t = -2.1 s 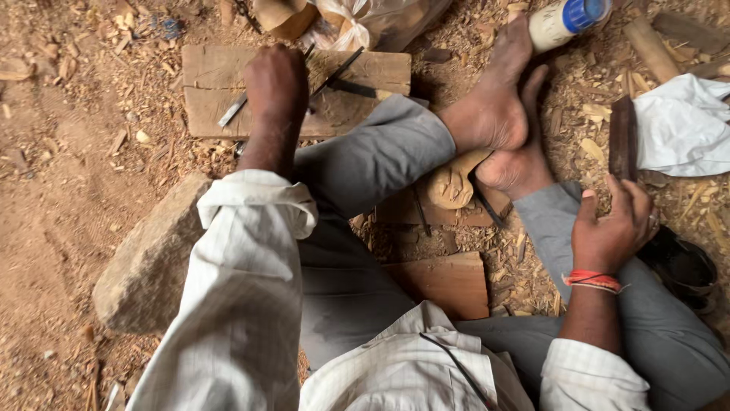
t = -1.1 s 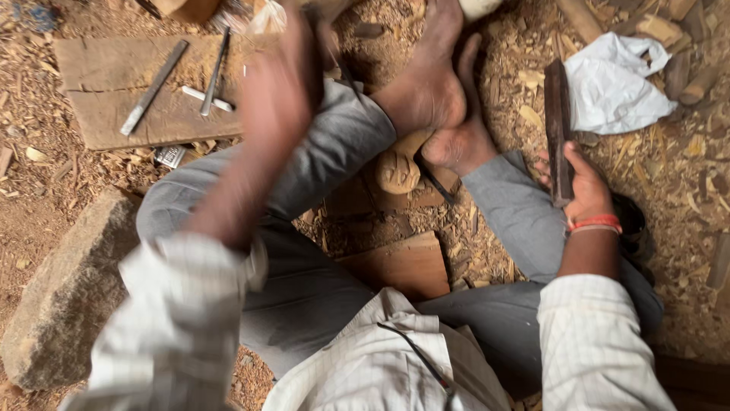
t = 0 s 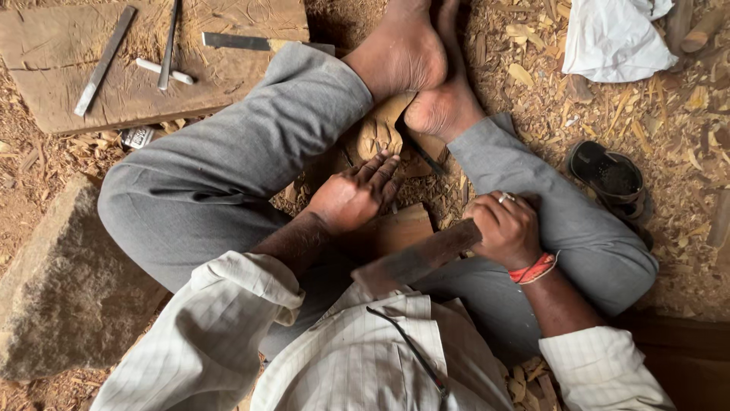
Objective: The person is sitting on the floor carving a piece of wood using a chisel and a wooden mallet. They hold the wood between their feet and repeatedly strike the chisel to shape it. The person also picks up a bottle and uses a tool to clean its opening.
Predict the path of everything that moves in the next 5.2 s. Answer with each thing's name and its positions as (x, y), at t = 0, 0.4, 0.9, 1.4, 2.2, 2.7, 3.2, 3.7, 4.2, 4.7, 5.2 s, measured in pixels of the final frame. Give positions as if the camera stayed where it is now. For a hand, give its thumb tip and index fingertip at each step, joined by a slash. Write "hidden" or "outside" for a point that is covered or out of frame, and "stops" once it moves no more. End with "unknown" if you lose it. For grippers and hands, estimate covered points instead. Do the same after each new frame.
dark wooden mallet: (424, 256) (422, 217) (422, 222) (418, 238) (588, 125) (574, 134) (568, 136) (565, 138) (560, 136) stops
thin dark chisel: (381, 154) (381, 151) (387, 143) (381, 150) hidden hidden hidden hidden hidden hidden (358, 165)
slender steel gouge: (365, 184) (365, 184) (365, 184) (365, 184) (365, 184) hidden hidden hidden hidden hidden (366, 211)
left hand: (381, 193)/(395, 170) (380, 185)/(398, 158) (390, 193)/(405, 167) (377, 187)/(398, 163) (361, 143)/(359, 131) (335, 179)/(330, 181) (338, 165)/(326, 162) (356, 161)/(335, 164) (366, 170)/(347, 174) (366, 172)/(342, 169) (368, 187)/(355, 188)
right hand: (463, 222)/(477, 213) (457, 210)/(470, 201) (453, 210)/(462, 201) (449, 215)/(462, 208) (530, 170)/(539, 159) (539, 158)/(539, 157) (533, 160)/(533, 158) (530, 161)/(532, 159) (526, 163)/(527, 159) (523, 161)/(525, 157) (521, 170)/(526, 157)

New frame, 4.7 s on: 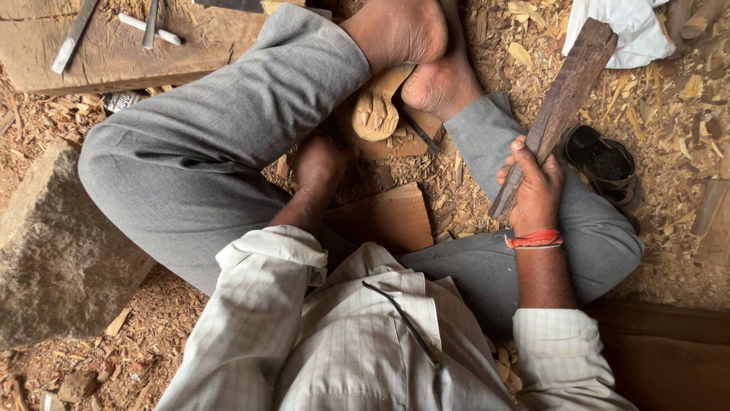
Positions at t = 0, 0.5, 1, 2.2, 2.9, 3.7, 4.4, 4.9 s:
dark wooden mallet: (555, 114) (561, 112) (489, 89) (532, 88) (542, 36) (527, 55) stops
slender steel gouge: hidden (360, 192) (351, 75) (406, 100) (341, 116) (353, 152) (353, 172) (276, 149)
left hand: (360, 153)/(336, 150) (363, 167)/(349, 168) (367, 86)/(352, 76) (413, 70)/(413, 68) (346, 118)/(353, 129) (349, 163)/(341, 158) (367, 182)/(345, 182) (287, 143)/(293, 175)
right hand: (519, 144)/(521, 141) (517, 152)/(522, 139) (475, 141)/(519, 77) (511, 102)/(539, 47) (526, 61)/(577, 28) outside (514, 59)/(518, 55) (393, 140)/(397, 125)

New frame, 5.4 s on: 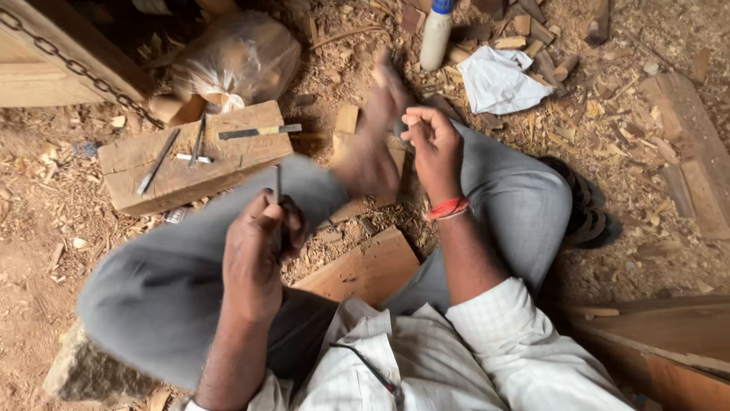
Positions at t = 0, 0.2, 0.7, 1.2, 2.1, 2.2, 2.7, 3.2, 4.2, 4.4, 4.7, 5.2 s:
carved wooden paw leg: (344, 131) (344, 131) (344, 131) (349, 150) (362, 167) (362, 167) (362, 167) (362, 167) (358, 164) (362, 163) (364, 157) (365, 172)
slender steel gouge: (276, 200) (276, 205) (308, 176) (322, 164) hidden hidden hidden hidden (308, 173) (316, 183) (313, 201) (342, 208)
black steel chisel: (390, 193) (390, 193) (390, 193) (390, 193) (390, 193) (390, 193) (401, 196) (337, 164) (253, 147) stops
left hand: (265, 213)/(290, 232) (264, 215)/(293, 231) (315, 173)/(302, 185) (326, 168)/(319, 172) (331, 212)/(336, 209) (332, 212)/(336, 209) (328, 204)/(329, 201) (327, 212)/(328, 210) (308, 182)/(316, 194) (315, 192)/(331, 203) (317, 204)/(325, 196) (338, 198)/(335, 184)
right hand: (413, 125)/(408, 121) (403, 147)/(397, 144) (345, 206)/(371, 179) (351, 201)/(359, 183) (425, 213)/(427, 211) (421, 213)/(426, 213) (412, 216)/(417, 212) (375, 189)/(375, 187) (354, 220)/(378, 180) (369, 209)/(378, 183) (375, 187)/(387, 156) (479, 143)/(478, 138)

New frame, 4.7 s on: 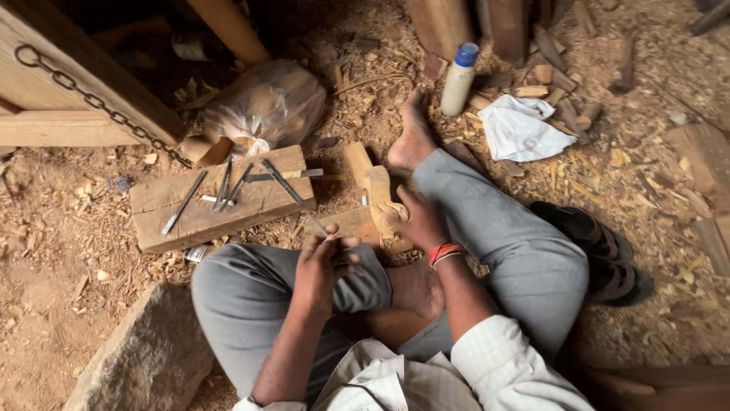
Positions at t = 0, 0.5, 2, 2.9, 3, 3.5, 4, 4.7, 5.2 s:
carved wooden paw leg: (375, 187) (376, 205) (376, 203) (373, 175) stops
long flat steel chisel: (185, 202) (185, 202) (185, 202) (185, 202) (185, 202) (185, 202) (197, 200) (307, 174) (367, 170)
tapered steel chisel: (224, 183) (224, 183) (224, 183) (224, 183) (224, 183) (223, 188) (239, 182) hidden hidden
flat chisel with taped middle: (285, 175) (285, 175) (285, 175) (272, 181) (274, 183) (273, 175) (228, 202) (332, 172) (380, 166)
slender steel gouge: (324, 231) (352, 241) (248, 227) hidden hidden hidden hidden hidden hidden
left hand: (328, 234)/(336, 226) (348, 231)/(345, 216) (270, 233)/(274, 229) (251, 211)/(253, 211) (253, 215)/(252, 220) (236, 215)/(230, 210) (203, 208)/(192, 223) (313, 191)/(300, 201) (353, 208)/(348, 187)
right hand: (386, 214)/(399, 183) (493, 173)/(491, 167) (384, 238)/(389, 198) (297, 182)/(283, 175) (300, 182)/(289, 177) (291, 185)/(300, 171) (246, 195)/(233, 198) (323, 191)/(314, 192) (368, 177)/(352, 173)

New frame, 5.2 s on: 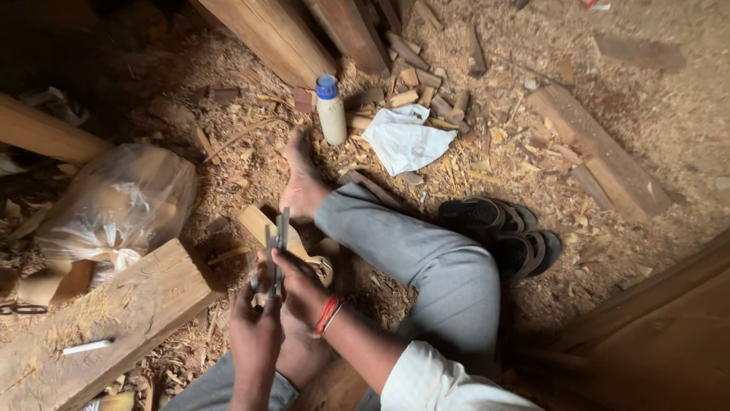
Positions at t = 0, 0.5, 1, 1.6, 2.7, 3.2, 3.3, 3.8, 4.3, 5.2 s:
dark wooden mallet: (374, 190) (367, 175) (382, 165) (486, 230) hidden hidden hidden hidden hidden hidden
cream plastic bottle: (332, 116) (332, 116) (332, 116) (332, 116) (332, 116) (325, 119) (330, 117) (322, 154) (306, 324) (317, 328)
blue bottle cap: (327, 87) (327, 87) (327, 87) (327, 87) (327, 87) (324, 89) (328, 87) (347, 137) (354, 300) (367, 281)
white plastic bag: (405, 140) (405, 140) (405, 140) (405, 140) (376, 161) (373, 167) stops
flat chisel with taped middle: (282, 242) hidden hidden hidden hidden (376, 182) stops
slender steel gouge: hidden (293, 302) (299, 303) (298, 311) (304, 310) (311, 313) (311, 314) (283, 312) (303, 347) (323, 362)
left hand: (276, 294)/(261, 275) (300, 316)/(292, 310) (304, 318)/(297, 311) (304, 321)/(298, 318) (309, 321)/(302, 318) (312, 325)/(302, 319) (311, 321)/(302, 318) (302, 299)/(285, 291) (323, 336)/(294, 300) (334, 350)/(310, 308)
right hand: (279, 254)/(263, 256) (369, 185)/(386, 174) (384, 189)/(391, 178) (481, 251)/(507, 253) (389, 162)/(398, 162) (315, 111)/(336, 60) (313, 108)/(331, 70) (331, 163)/(346, 122) (332, 292)/(329, 276) (350, 330)/(340, 325)

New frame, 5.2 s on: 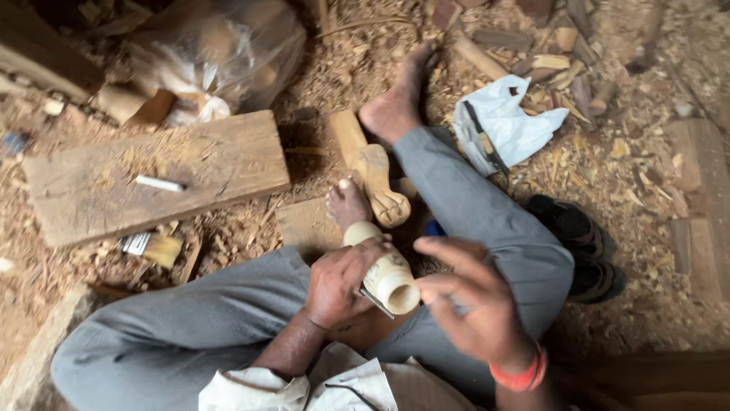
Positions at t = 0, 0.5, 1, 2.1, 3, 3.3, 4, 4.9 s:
cream plastic bottle: (381, 268) (375, 263) (388, 265) (390, 255) (430, 218) (434, 243) (404, 267) (398, 273)
slender steel gouge: (376, 303) (379, 298) (398, 298) (392, 283) (412, 241) (420, 268) (410, 306) hidden
thin metal rod: hidden hidden hidden (466, 274) (542, 147) hidden hidden hidden
left hand: (387, 294)/(384, 248) (381, 290)/(384, 239) (387, 294)/(405, 247) (388, 287)/(392, 231) (440, 237)/(434, 186) (433, 263)/(434, 210) (417, 293)/(394, 240) (400, 298)/(392, 246)
right hand: (436, 293)/(429, 284) (420, 322)/(405, 297) (416, 314)/(423, 310) (525, 289)/(539, 287) (538, 181)/(536, 155) (489, 259)/(497, 258) (424, 325)/(435, 316) (487, 253)/(470, 236)

